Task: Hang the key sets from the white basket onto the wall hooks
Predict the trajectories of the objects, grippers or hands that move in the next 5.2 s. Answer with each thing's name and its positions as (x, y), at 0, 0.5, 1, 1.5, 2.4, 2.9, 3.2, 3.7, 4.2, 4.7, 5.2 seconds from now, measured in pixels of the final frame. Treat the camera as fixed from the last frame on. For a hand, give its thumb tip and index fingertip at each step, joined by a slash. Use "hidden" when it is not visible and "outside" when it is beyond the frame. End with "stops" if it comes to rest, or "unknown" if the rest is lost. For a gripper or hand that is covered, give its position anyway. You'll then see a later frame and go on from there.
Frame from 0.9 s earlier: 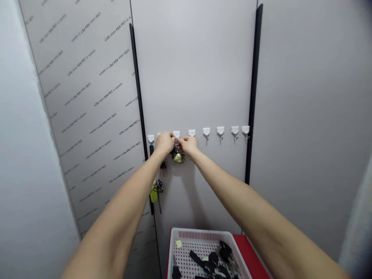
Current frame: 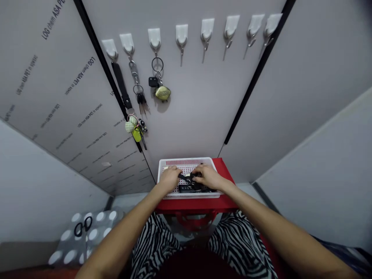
black car fob with leather loop: (186, 183) (184, 177) (185, 120) (183, 81) (182, 94) stops
black-headed key set: hidden hidden hidden hidden (204, 170) (204, 170) (204, 170) (202, 173) (192, 159) (198, 145) (211, 65)
left hand: (178, 179)/(182, 174) (184, 158)/(183, 155) (181, 118)/(182, 119) (184, 90)/(187, 95) (183, 144)/(184, 138) (188, 185)/(190, 179) (179, 179)/(182, 174) (187, 178)/(190, 171) (184, 154)/(183, 155) (190, 143)/(190, 140) (206, 61)/(202, 60)
right hand: (193, 179)/(191, 174) (185, 167)/(182, 166) (186, 114)/(184, 120) (179, 63)/(179, 73) (189, 124)/(186, 121) (199, 177)/(197, 176) (200, 192)/(197, 188) (202, 169)/(199, 170) (198, 161)/(196, 157) (199, 139)/(199, 147) (215, 36)/(209, 48)

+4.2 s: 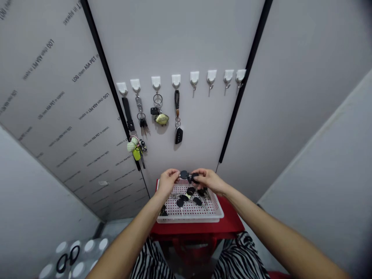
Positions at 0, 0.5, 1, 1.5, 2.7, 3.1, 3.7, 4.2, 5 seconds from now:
black-headed key set: (188, 177) (192, 164) (199, 101) (195, 103) stops
black-headed key set: (182, 201) (182, 201) (182, 201) (182, 201) (181, 198) (191, 162) (214, 95) (208, 102) (208, 102)
left hand: (180, 172)/(179, 173) (185, 162)/(186, 159) (195, 99)/(192, 97) (192, 113)/(191, 105) (177, 191)/(180, 190) (189, 154)/(190, 151) (214, 98)/(217, 90) (207, 122)/(208, 113) (184, 195)/(188, 197)
right hand: (193, 179)/(191, 175) (193, 158)/(193, 165) (199, 84)/(196, 90) (200, 92)/(198, 94) (184, 193)/(180, 190) (193, 153)/(191, 158) (216, 79)/(215, 87) (219, 99)/(215, 101) (201, 188)/(203, 190)

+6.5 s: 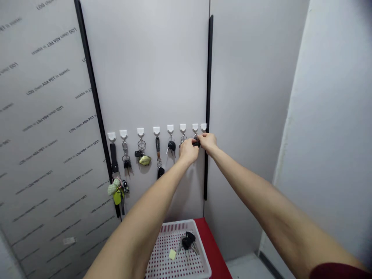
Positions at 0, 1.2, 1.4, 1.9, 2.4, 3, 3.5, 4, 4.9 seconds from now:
black strap keychain with green tag and bow: (116, 187) (116, 187) (116, 187) (116, 187) (116, 187) (116, 187) (116, 187) (129, 185) (89, 187)
keys on silver clip: (127, 160) (127, 160) (127, 160) (127, 160) (127, 160) (127, 160) (127, 160) (127, 159) (108, 148)
key ring with gold charm: (143, 157) (143, 157) (143, 157) (143, 157) (143, 157) (143, 157) (143, 157) (137, 156) (160, 247)
black-headed key bunch: (188, 240) (183, 217) (193, 182) (207, 139) (205, 142) (202, 142) stops
left hand: (196, 147)/(196, 142) (184, 221)/(183, 209) (193, 185)/(193, 176) (204, 149)/(205, 141) (204, 159)/(204, 149) (145, 157)/(124, 136) (126, 161)/(110, 148) (120, 155)/(118, 152) (103, 141)/(98, 143)
right hand: (198, 136)/(196, 140) (186, 213)/(186, 216) (195, 178)/(195, 181) (209, 134)/(207, 135) (210, 137)/(209, 138) (152, 157)/(167, 132) (150, 163)/(152, 153) (139, 150)/(138, 155) (158, 232)/(162, 239)

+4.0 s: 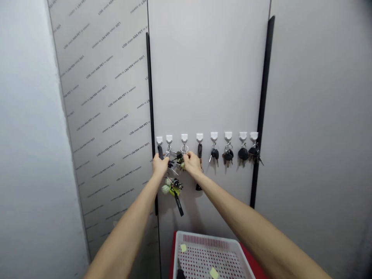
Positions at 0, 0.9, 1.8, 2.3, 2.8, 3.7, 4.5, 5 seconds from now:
black strap keychain with green tag and bow: (171, 187) (144, 182) (152, 160) (187, 218) (205, 263) stops
keys on silver clip: (171, 161) (159, 150) (171, 136) (196, 177) hidden hidden hidden hidden
key ring with gold charm: (182, 160) (212, 261) (204, 261) (204, 261) hidden hidden hidden hidden
black car fob with leather loop: (199, 159) (199, 159) (214, 162) (215, 167) (245, 260) (245, 260) hidden hidden
black-headed key set: (214, 154) (214, 154) (214, 154) (214, 154) (214, 154) (228, 133) hidden hidden
black-headed key set: (228, 155) (228, 155) (228, 155) (228, 155) (228, 155) (230, 133) hidden hidden
black-headed key set: (243, 154) (243, 154) (243, 154) (243, 154) (243, 154) (243, 154) (243, 154) (249, 133)
black-headed key bunch: (254, 153) (254, 153) (254, 153) (254, 153) (254, 153) (254, 153) (260, 152) (262, 140)
left hand: (168, 157)/(165, 155) (157, 143)/(154, 145) (170, 127)/(170, 127) (192, 163)/(193, 163) (215, 221)/(216, 211) (225, 130)/(221, 133) (240, 174)/(233, 167) (255, 138)/(252, 142)
right hand: (185, 155)/(183, 159) (203, 242)/(208, 252) (198, 140)/(198, 147) (202, 153)/(202, 160) (221, 197)/(218, 194) (231, 128)/(226, 129) (261, 162)/(259, 156) (275, 133)/(268, 135)

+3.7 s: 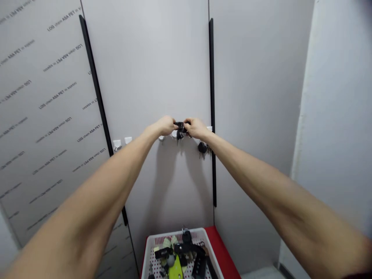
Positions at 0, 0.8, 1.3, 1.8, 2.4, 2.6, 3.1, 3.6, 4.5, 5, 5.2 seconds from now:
black-headed key set: (202, 147) (202, 147) (204, 128) (201, 143) (196, 165) (194, 167) hidden hidden hidden hidden hidden
black-headed key bunch: (209, 147) (212, 145) (213, 133) (214, 127) (210, 131) (194, 137) hidden hidden hidden hidden hidden
left hand: (179, 128)/(176, 131) (197, 168)/(193, 162) (207, 133)/(206, 137) unknown
right hand: (185, 125)/(182, 126) (213, 154)/(212, 149) (221, 127)/(217, 129) (218, 117)/(215, 119) (211, 120)/(208, 123) (198, 131)/(195, 135) (189, 236)/(193, 242) (177, 175)/(175, 195) (182, 241)/(180, 240) (191, 258)/(186, 248) (176, 250)/(172, 242)

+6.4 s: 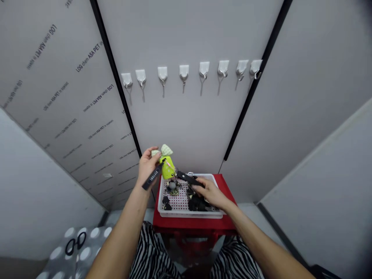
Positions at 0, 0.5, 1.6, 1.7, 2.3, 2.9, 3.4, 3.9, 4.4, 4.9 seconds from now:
black strap keychain with green tag and bow: (167, 167) (176, 179) (130, 122) (131, 125) (139, 135) stops
left hand: (164, 153)/(160, 149) (179, 163)/(179, 157) (120, 88)/(121, 95) (122, 92)/(123, 99) (137, 135)/(135, 129) (186, 191)/(188, 184) (185, 189)/(186, 182) (188, 190)/(186, 177) (184, 185)/(187, 179) (175, 189)/(180, 186)
right hand: (193, 186)/(193, 188) (187, 154)/(188, 161) (121, 77)/(126, 84) (123, 81)/(128, 88) (157, 129)/(159, 131) (195, 189)/(194, 181) (200, 183)/(196, 182) (210, 195)/(206, 192) (205, 189)/(202, 184) (197, 194)/(197, 185)

